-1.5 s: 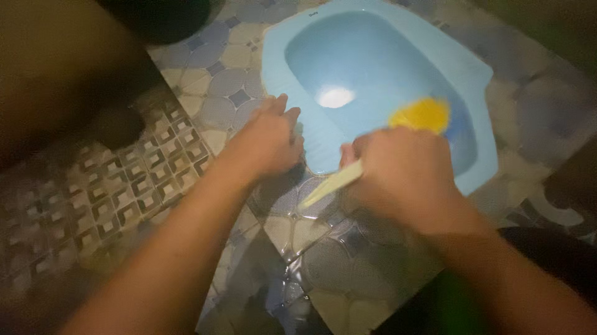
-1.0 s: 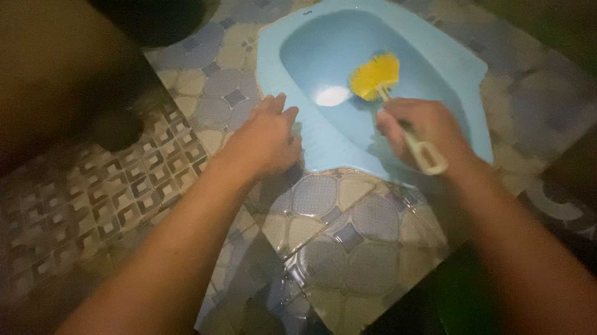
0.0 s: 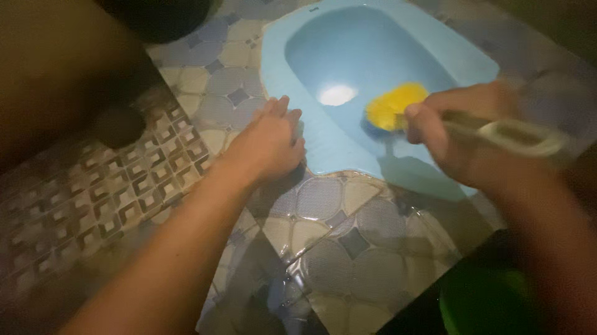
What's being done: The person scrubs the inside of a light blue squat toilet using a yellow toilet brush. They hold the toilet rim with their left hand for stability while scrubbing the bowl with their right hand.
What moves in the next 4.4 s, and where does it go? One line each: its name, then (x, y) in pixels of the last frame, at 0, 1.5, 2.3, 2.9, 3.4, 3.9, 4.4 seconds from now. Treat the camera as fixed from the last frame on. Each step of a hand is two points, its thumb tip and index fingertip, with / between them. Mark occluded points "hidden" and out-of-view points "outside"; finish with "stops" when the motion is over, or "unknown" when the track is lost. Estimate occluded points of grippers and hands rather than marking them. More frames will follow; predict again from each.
yellow toilet brush: (427, 120) (376, 96) (371, 116) (386, 117) (387, 98) (391, 100) (392, 145)
right hand: (417, 114)/(419, 136) (359, 122)/(366, 124) (340, 136)/(360, 146) (356, 156)/(376, 162) (368, 121)/(376, 127) (367, 124)/(383, 133) (357, 178)/(382, 181)

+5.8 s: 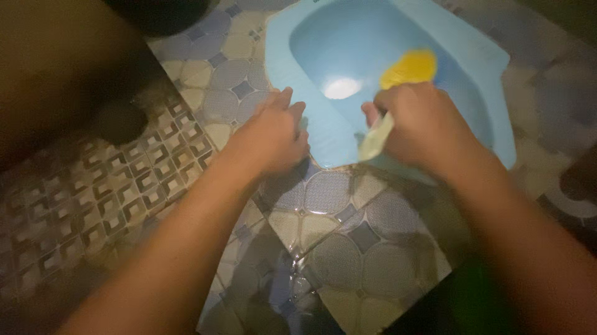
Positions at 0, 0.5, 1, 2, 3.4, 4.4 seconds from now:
yellow toilet brush: (398, 93) (435, 113) (428, 104) (391, 99) (395, 91) (408, 128)
right hand: (362, 111)/(380, 119) (430, 100)/(427, 118) (419, 92)/(412, 114) (373, 135)/(389, 137) (378, 106)/(383, 115) (363, 151)/(391, 163)

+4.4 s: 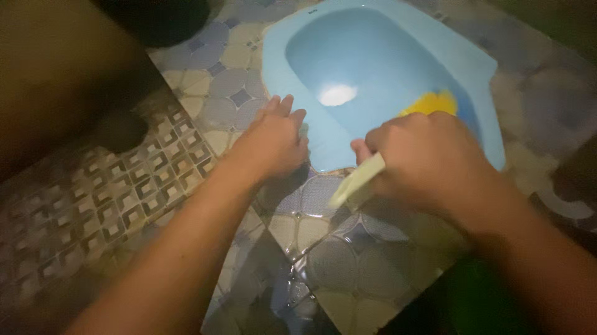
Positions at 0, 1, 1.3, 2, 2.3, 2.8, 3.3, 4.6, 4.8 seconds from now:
yellow toilet brush: (406, 133) (392, 109) (397, 123) (399, 123) (416, 108) (372, 108) (412, 101) (396, 103) (375, 86)
left hand: (302, 140)/(299, 110) (299, 135)/(297, 110) (304, 140)/(302, 110) (304, 139)/(302, 111) (303, 142)/(300, 109) (302, 139)/(299, 109) (301, 144)/(299, 111) (380, 126)/(379, 115) (408, 136)/(404, 144)
right hand: (363, 155)/(390, 167) (379, 147)/(392, 144) (354, 140)/(384, 153) (350, 132)/(372, 143) (418, 108)/(411, 121) (369, 113)/(366, 125) (413, 91)/(403, 109) (376, 138)/(378, 124) (377, 134)/(375, 105)

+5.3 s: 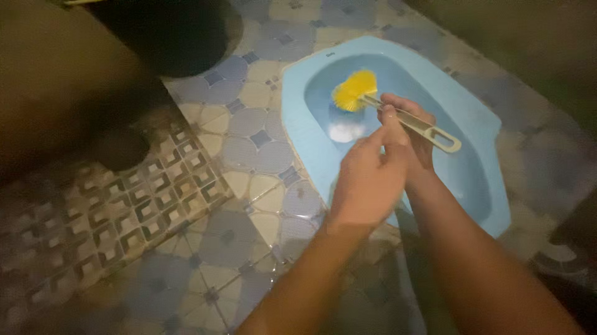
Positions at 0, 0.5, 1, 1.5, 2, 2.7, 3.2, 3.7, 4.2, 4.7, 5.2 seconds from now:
yellow toilet brush: (381, 106) (363, 127) (383, 111) (371, 127) (379, 108) (424, 144) (408, 128) (419, 123) (425, 171) (456, 189) (529, 228)
left hand: (398, 142)/(395, 138) (322, 141)/(315, 134) (319, 142)/(312, 131) (317, 145)/(310, 135) (322, 150)/(315, 137) (322, 148)/(316, 135) (331, 155)/(325, 139) (344, 151)/(338, 134) (344, 130)/(339, 112) (343, 135)/(341, 119) (345, 139)/(337, 117)
right hand: (384, 112)/(383, 99) (365, 134)/(360, 140) (393, 123)/(382, 126) (382, 142)/(376, 151) (392, 115)/(390, 121) (435, 160)/(419, 158) (413, 131)/(407, 136) (437, 113)/(430, 118) (460, 164)/(463, 163) (479, 179)/(471, 182) (541, 229)/(522, 230)

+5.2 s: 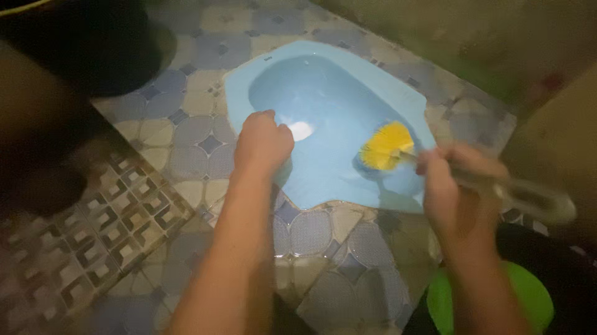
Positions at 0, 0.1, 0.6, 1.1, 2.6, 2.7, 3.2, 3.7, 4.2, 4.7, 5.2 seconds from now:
yellow toilet brush: (425, 163) (405, 159) (398, 152) (358, 117) (409, 168) (396, 146) (400, 167) (355, 117) (347, 116) (396, 156) (402, 176)
left hand: (278, 129)/(267, 113) (283, 125)/(272, 110) (288, 124)/(281, 111) (287, 129)/(282, 116) (287, 141)/(264, 116) (287, 140)/(264, 116) (292, 139)/(270, 117) (291, 139)/(273, 121) (306, 133)/(284, 121) (297, 139)/(276, 120) (297, 137)/(276, 116)
right hand: (432, 161)/(422, 167) (411, 153)/(401, 159) (409, 160)/(398, 162) (372, 115)/(374, 124) (419, 175)/(414, 176) (400, 139)/(392, 144) (409, 167)/(404, 173) (358, 113)/(353, 121) (344, 116)/(344, 123) (404, 160)/(397, 164) (415, 189)/(409, 183)

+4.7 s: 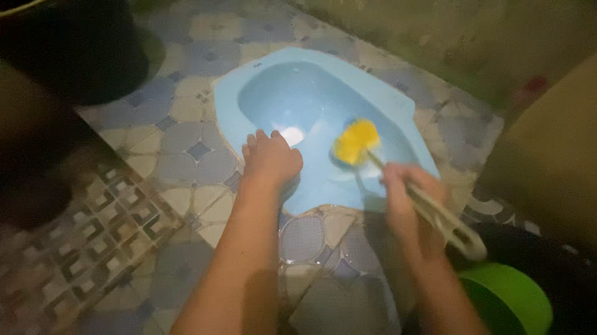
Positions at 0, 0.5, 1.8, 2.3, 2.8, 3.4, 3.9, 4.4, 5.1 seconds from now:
yellow toilet brush: (385, 169) (391, 189) (357, 170) (349, 119) (342, 129) (370, 148) (401, 183) (416, 200) (414, 184)
left hand: (290, 152)/(269, 133) (289, 150)/(270, 129) (294, 154)/(277, 141) (294, 152)/(275, 132) (297, 150)/(277, 132) (297, 152)/(283, 135) (293, 150)/(278, 134) (291, 153)/(281, 135) (291, 157)/(285, 148)
right hand: (392, 174)/(386, 177) (403, 201)/(397, 196) (356, 184)/(353, 187) (346, 119)/(342, 124) (346, 134)/(340, 136) (381, 147)/(378, 152) (424, 183)/(422, 190) (430, 203)/(422, 210) (433, 196)/(420, 203)

